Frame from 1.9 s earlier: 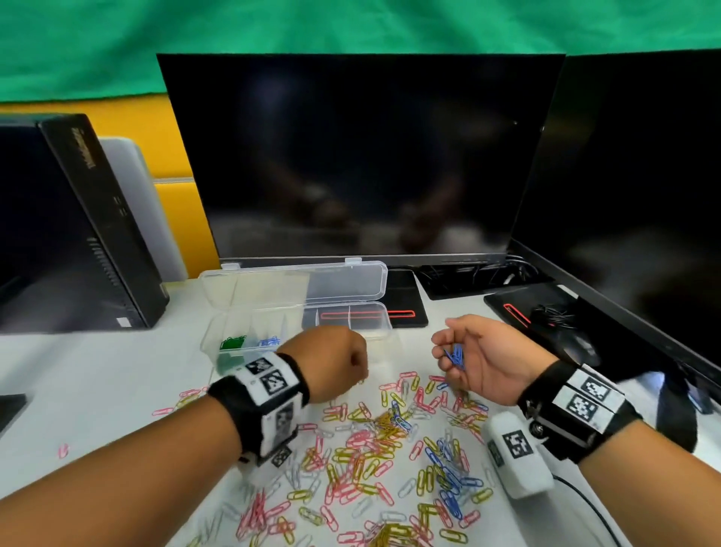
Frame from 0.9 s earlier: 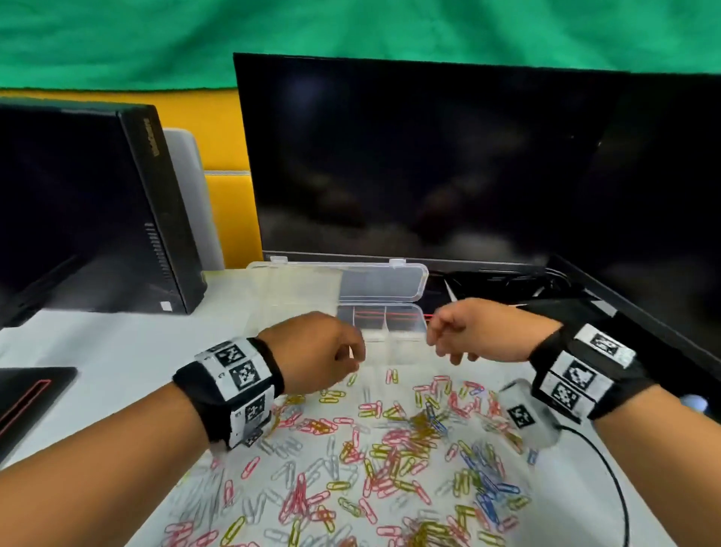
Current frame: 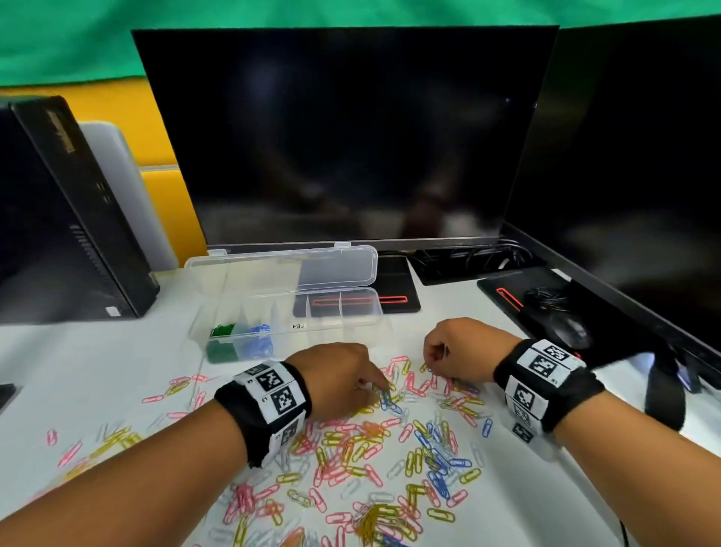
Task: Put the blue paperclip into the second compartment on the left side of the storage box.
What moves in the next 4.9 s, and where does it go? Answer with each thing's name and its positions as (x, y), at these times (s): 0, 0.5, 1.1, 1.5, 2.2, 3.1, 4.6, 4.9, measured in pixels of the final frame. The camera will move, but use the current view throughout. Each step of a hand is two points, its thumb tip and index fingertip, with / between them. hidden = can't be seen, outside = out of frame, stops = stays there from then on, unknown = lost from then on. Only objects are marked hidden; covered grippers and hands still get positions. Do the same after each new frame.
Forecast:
left hand: (378, 390)/(396, 382) (363, 385)/(379, 381) (365, 387)/(365, 393) (359, 393)/(370, 398) (359, 374)/(354, 368) (420, 436)/(426, 433) (417, 422)/(408, 420) (429, 419)/(436, 420)
right hand: (433, 365)/(433, 370) (431, 361)/(424, 367) (377, 393)/(394, 393) (383, 373)/(390, 378) (373, 400)/(381, 403) (459, 382)/(467, 373) (455, 382)/(467, 386) (468, 354)/(465, 364)

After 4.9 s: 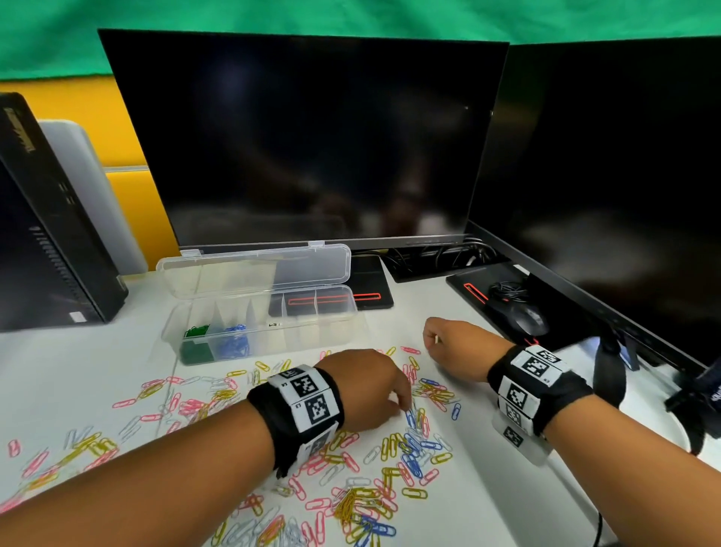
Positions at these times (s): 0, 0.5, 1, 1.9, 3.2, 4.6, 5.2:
bunch of blue paperclips: hidden hidden hidden hidden hidden (446, 380) (340, 336)
left hand: (402, 405)/(408, 407) (397, 409)/(393, 404) (390, 412)/(380, 408) (398, 374)/(396, 388) (384, 393)/(368, 413) (400, 420)/(398, 419) (300, 309)/(283, 323)
right hand: (437, 344)/(435, 353) (424, 377)/(434, 378) (428, 375)/(437, 378) (464, 411)/(459, 416) (443, 417)/(454, 422) (453, 392)/(461, 377) (422, 365)/(425, 354)

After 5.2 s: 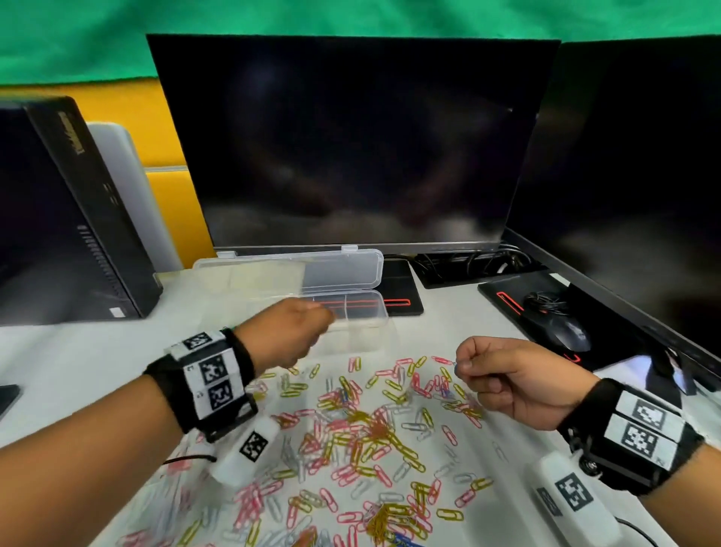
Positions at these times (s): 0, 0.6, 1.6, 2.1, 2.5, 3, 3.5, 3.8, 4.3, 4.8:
bunch of blue paperclips: (375, 345) (291, 306) hidden hidden hidden hidden hidden hidden hidden hidden
bunch of blue paperclips: (406, 541) (406, 541) (406, 541) (406, 541) (406, 541) (408, 546) (428, 453) (437, 438) (427, 429) (418, 421)
blue paperclip: outside outside outside outside outside outside outside outside outside (377, 532)
left hand: (334, 315)/(317, 329) (253, 265)/(266, 290) (326, 390)/(339, 390) (346, 390)/(345, 393) (314, 369)/(310, 373) (344, 380)/(338, 389) (372, 524)/(406, 530) (380, 519)/(411, 526) outside/(392, 540) (371, 512)/(373, 514)
right hand: (460, 380)/(462, 368) (274, 285)/(274, 290) (419, 389)/(432, 393) (424, 396)/(427, 405) (427, 402)/(414, 398) (405, 543)/(392, 529) (429, 467)/(430, 459) (441, 452)/(421, 437) (414, 461)/(403, 471) (419, 434)/(424, 434)

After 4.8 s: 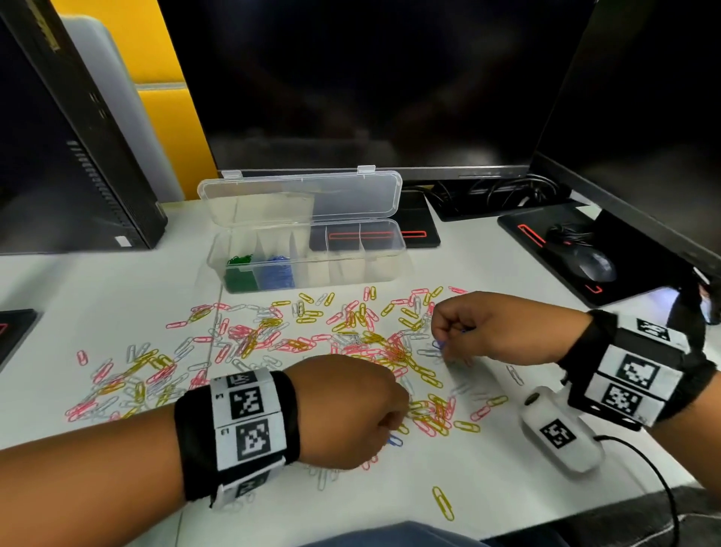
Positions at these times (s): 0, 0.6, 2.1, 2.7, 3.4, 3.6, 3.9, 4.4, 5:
left hand: (391, 423)/(391, 426) (358, 308)/(341, 325) (97, 342)/(126, 337) (86, 358)/(90, 367) (69, 350)/(88, 348) (83, 366)/(93, 364) (74, 354)/(80, 337) (58, 350)/(87, 342) (103, 367)/(96, 374)
right hand: (438, 355)/(444, 354) (422, 339)/(428, 336) (245, 297)/(241, 304) (234, 317)/(241, 320) (254, 310)/(253, 309) (255, 306)/(257, 310) (249, 296)/(256, 303) (251, 304)/(258, 309) (254, 308)/(261, 312)

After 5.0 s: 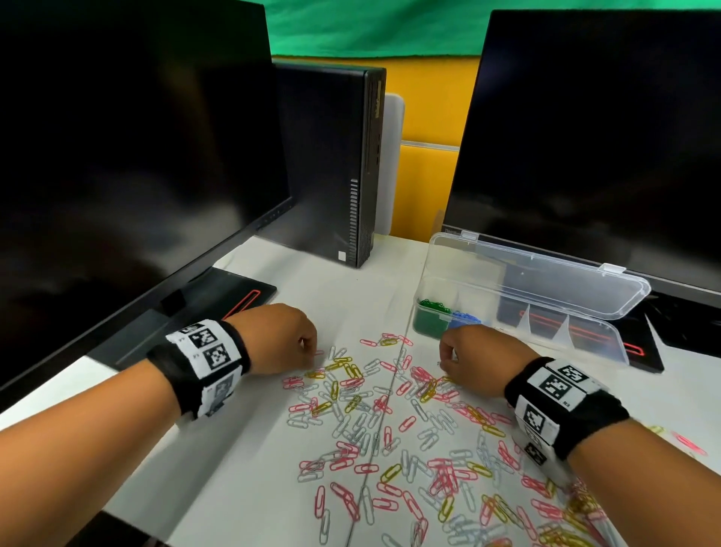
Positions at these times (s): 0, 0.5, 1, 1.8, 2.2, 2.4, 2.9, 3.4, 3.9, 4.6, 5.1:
bunch of silver paperclips: hidden hidden (275, 344) hidden hidden hidden hidden (505, 303) hidden hidden hidden
left hand: (317, 356)/(309, 359) (303, 348)/(296, 347) (287, 338)/(303, 348) (305, 328)/(307, 326) (328, 344)/(345, 343) (333, 348)/(335, 350) (404, 285)/(383, 297) (522, 275)/(526, 283) (388, 312)/(386, 318) (315, 356)/(325, 356) (320, 350)/(307, 349)
right hand: (439, 358)/(443, 363) (442, 346)/(450, 350) (441, 341)/(446, 360) (409, 340)/(391, 340) (402, 351)/(402, 354) (420, 315)/(424, 320) (506, 305)/(509, 311) (545, 325)/(540, 338) (511, 365)/(507, 373) (500, 377)/(509, 387) (500, 389)/(511, 393)

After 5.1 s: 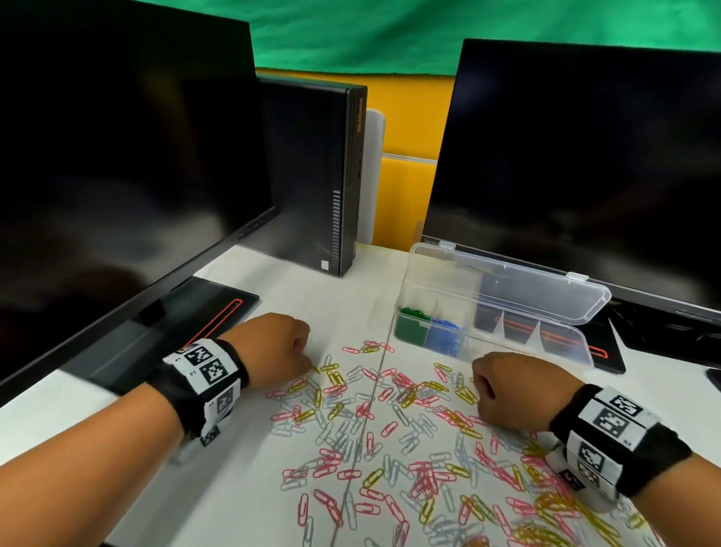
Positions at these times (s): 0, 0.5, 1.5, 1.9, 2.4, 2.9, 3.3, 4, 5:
bunch of silver paperclips: hidden hidden hidden hidden hidden (482, 367) (455, 347) (409, 314) hidden
left hand: (304, 358)/(291, 357) (310, 343)/(308, 357) (322, 385)/(321, 382) (320, 352)/(313, 359) (323, 390)/(314, 381) (298, 342)/(294, 336) (318, 373)/(315, 370) (319, 308)/(318, 321) (328, 325)/(316, 341)
right hand: (477, 393)/(487, 396) (455, 372)/(450, 375) (459, 373)/(449, 378) (457, 379)/(459, 385) (453, 376)/(458, 382) (468, 368)/(481, 361) (460, 370)/(467, 378) (390, 298)/(401, 309) (380, 363)/(378, 362)

